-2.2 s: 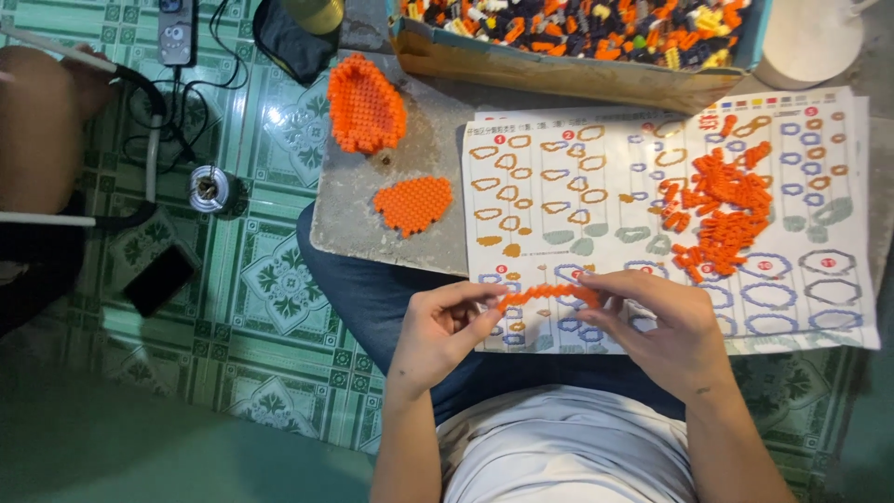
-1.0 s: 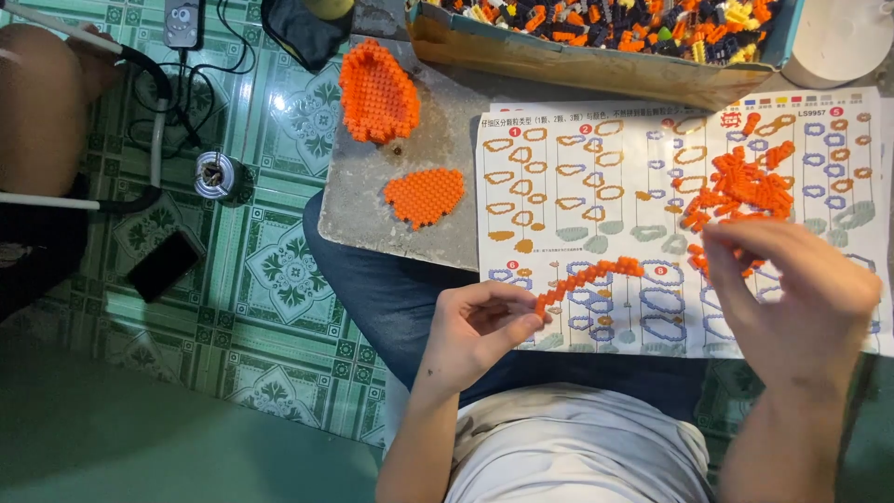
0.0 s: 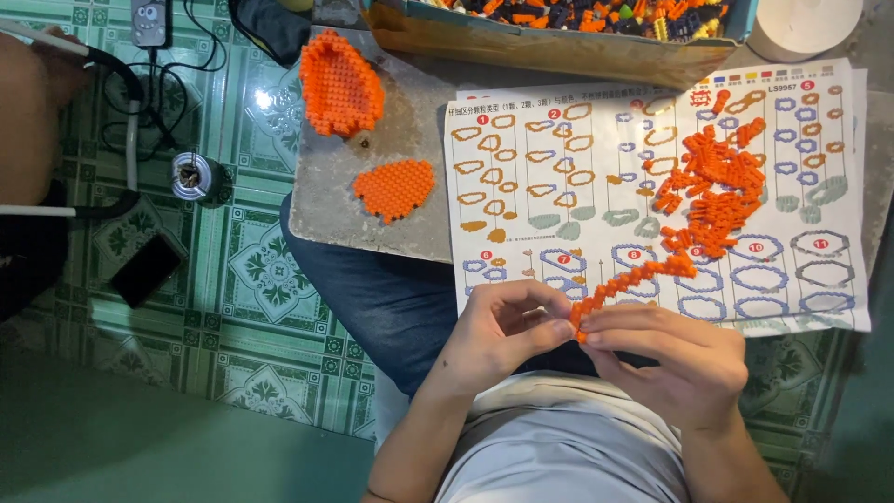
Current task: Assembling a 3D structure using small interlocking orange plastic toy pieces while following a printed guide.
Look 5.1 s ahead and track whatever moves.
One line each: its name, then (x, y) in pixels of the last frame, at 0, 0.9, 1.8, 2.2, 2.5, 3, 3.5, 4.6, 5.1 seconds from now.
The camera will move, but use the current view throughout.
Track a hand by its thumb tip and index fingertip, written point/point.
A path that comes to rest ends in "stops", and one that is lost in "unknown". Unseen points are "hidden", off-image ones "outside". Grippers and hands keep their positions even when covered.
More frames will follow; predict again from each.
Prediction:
curved strip of orange interlocking pieces: (626, 279) (612, 279) (564, 284) (548, 285) (542, 285) (540, 285) (539, 284) (501, 273) (510, 281)
small orange toy piece: (583, 337) (574, 334) (528, 321) (508, 317) (503, 313) (502, 313) (501, 312) hidden hidden
left hand: (564, 335)/(566, 318) (560, 337)/(562, 316) (513, 328)/(515, 301) (494, 320)/(499, 292) (490, 312)/(492, 290) (488, 311)/(491, 289) (487, 314)/(487, 290) (526, 328)/(517, 303) (557, 333)/(547, 309)
right hand: (584, 347)/(595, 339) (585, 341)/(588, 339) (626, 314)/(647, 297) (587, 313)/(590, 272) (582, 313)/(585, 281) (578, 314)/(585, 284) (581, 310)/(588, 282) (710, 169)/(722, 141) (617, 305)/(618, 282)

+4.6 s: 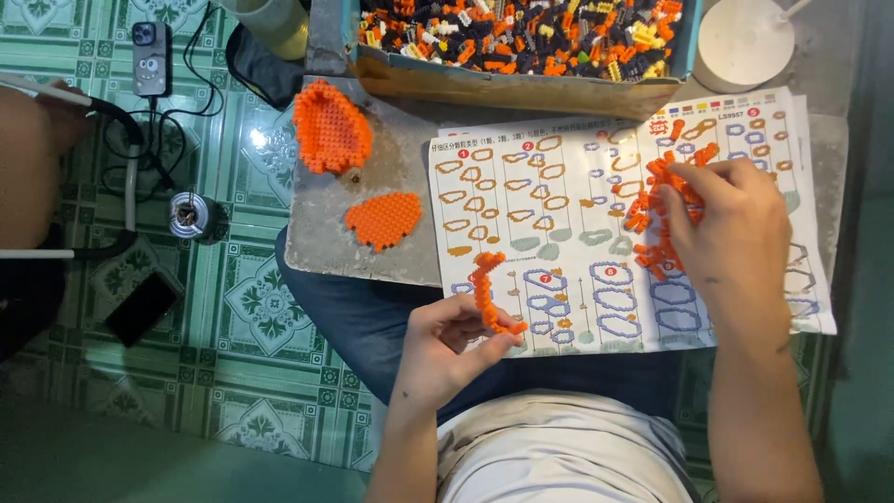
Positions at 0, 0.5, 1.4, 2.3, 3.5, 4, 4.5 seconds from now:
curved strip of orange interlocking pieces: (483, 296) (491, 304) (490, 339) (489, 334) (519, 292) (553, 296) (527, 285)
small orange toy piece: hidden (578, 317) (553, 331) (549, 326) (534, 343) (548, 348) (525, 330)
left hand: (508, 348)/(499, 324) (537, 351)/(527, 329) (543, 353)/(537, 334) (543, 351)/(536, 330) (521, 354)/(514, 308) (533, 355)/(531, 313) (514, 341)/(510, 306)
right hand: (668, 194)/(677, 169) (591, 322)/(590, 301) (563, 341)/(562, 318) (559, 333)/(553, 320) (536, 353)/(541, 335) (549, 355)/(556, 339) (564, 338)/(569, 326)

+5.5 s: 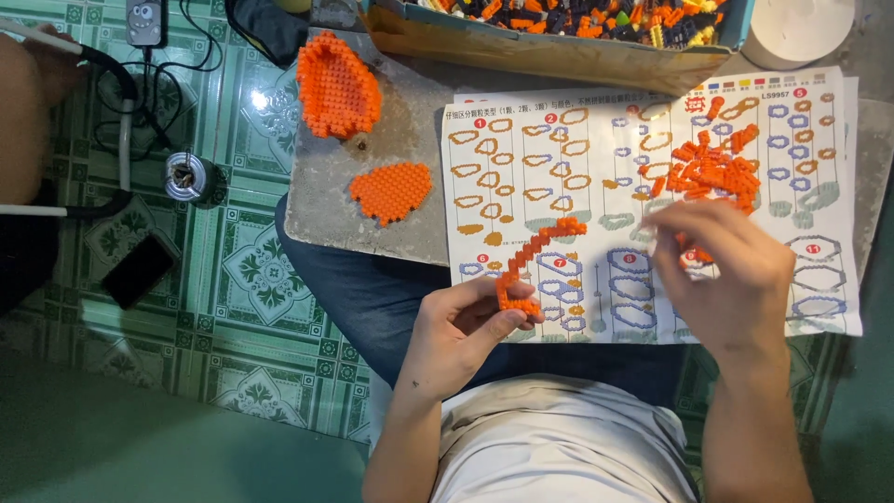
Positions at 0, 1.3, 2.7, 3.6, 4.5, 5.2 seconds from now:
curved strip of orange interlocking pieces: (525, 253) (540, 264) (548, 269) (544, 266) (557, 265) (571, 289)
left hand: (519, 317)/(525, 292) (528, 333)/(530, 309) (538, 332)/(532, 296) (534, 332)/(526, 283) (541, 331)/(534, 286) (548, 348)/(549, 313)
right hand: (658, 241)/(650, 223) (560, 335)/(561, 325) (562, 330)/(556, 316) (555, 332)/(553, 315) (562, 335)/(562, 319) (619, 312)/(638, 266)

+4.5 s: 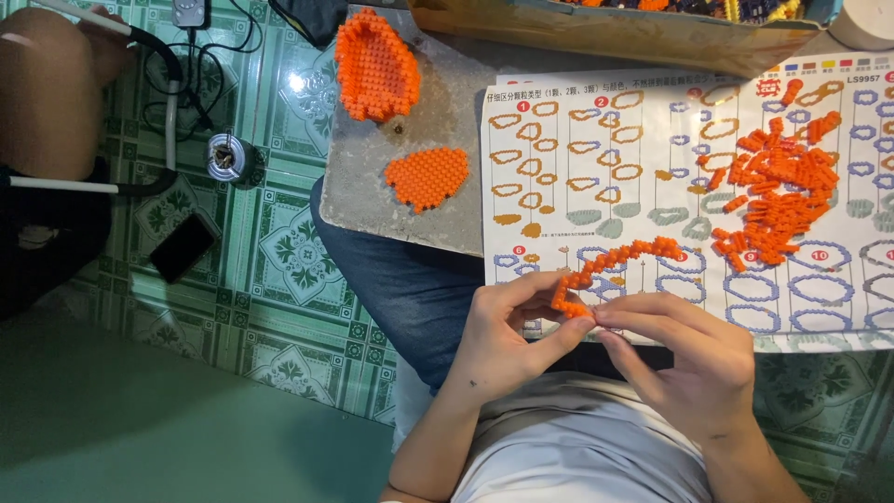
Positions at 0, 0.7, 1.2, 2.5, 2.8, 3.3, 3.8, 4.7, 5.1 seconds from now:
curved strip of orange interlocking pieces: (605, 261) (619, 288) (613, 286) (598, 286) (597, 288) (610, 297) (628, 313) (662, 304) (651, 306)
left hand: (583, 332)/(578, 283) (591, 351)/(593, 313) (576, 347)/(572, 317) (553, 339)/(547, 321) (559, 341)/(549, 324) (559, 338)/(557, 318) (572, 349)/(565, 321) (588, 344)/(584, 324) (583, 347)/(583, 318)
right hand: (605, 337)/(608, 320) (671, 316)/(698, 266) (665, 311)/(688, 280) (654, 315)/(674, 287) (654, 314)/(671, 286) (620, 337)/(620, 280) (588, 338)/(575, 318) (619, 320)/(613, 297) (615, 329)/(602, 309)

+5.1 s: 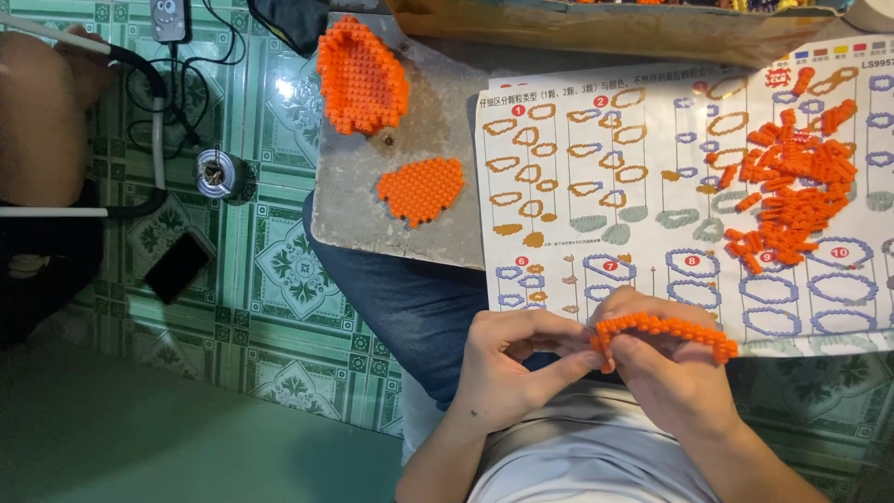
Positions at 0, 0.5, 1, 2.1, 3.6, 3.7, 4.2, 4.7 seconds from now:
curved strip of orange interlocking pieces: (658, 324) (652, 321) (651, 324) (648, 331) (614, 231) (604, 238) (604, 299) (615, 315)
left hand: (589, 369)/(587, 338) (588, 366)/(585, 336) (588, 366)/(585, 336) (582, 348)/(585, 330) (600, 284)/(616, 282) (608, 288)/(625, 279) (657, 340)/(652, 302) (677, 355)/(664, 322)
right hand: (621, 348)/(607, 328) (616, 343)/(604, 326) (609, 345)/(600, 325) (602, 353)/(593, 326) (732, 228)/(735, 210) (728, 262)/(728, 246) (695, 350)/(715, 340) (701, 357)/(718, 348)

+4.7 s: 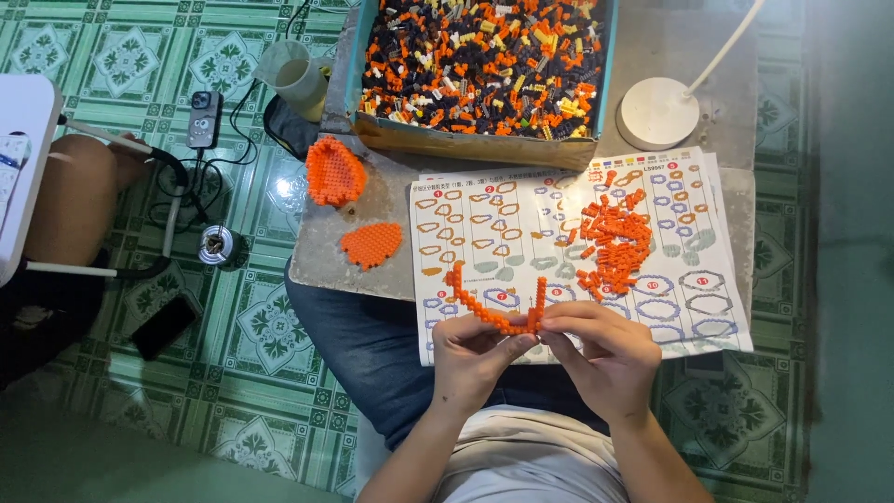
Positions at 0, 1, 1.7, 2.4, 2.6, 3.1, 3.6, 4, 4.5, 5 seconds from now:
curved strip of orange interlocking pieces: (489, 316) (513, 326) (525, 319) (499, 296) (478, 301) (480, 306) (484, 311) (476, 311) (476, 311) (479, 303)
left hand: (533, 344)/(525, 324) (538, 346)/(535, 327) (536, 348)/(539, 327) (474, 331)/(475, 306) (445, 323)/(453, 305) (448, 323)/(449, 304) (455, 341)/(455, 316) (446, 341)/(447, 313) (450, 347)/(448, 312) (452, 344)/(444, 304)
right hand: (541, 338)/(545, 328) (548, 348)/(549, 332) (563, 345)/(583, 297) (500, 367)/(494, 340) (510, 354)/(503, 340) (510, 341)/(504, 304) (513, 336)/(503, 303) (511, 345)/(497, 306) (512, 345)/(500, 308) (607, 257)/(606, 229)

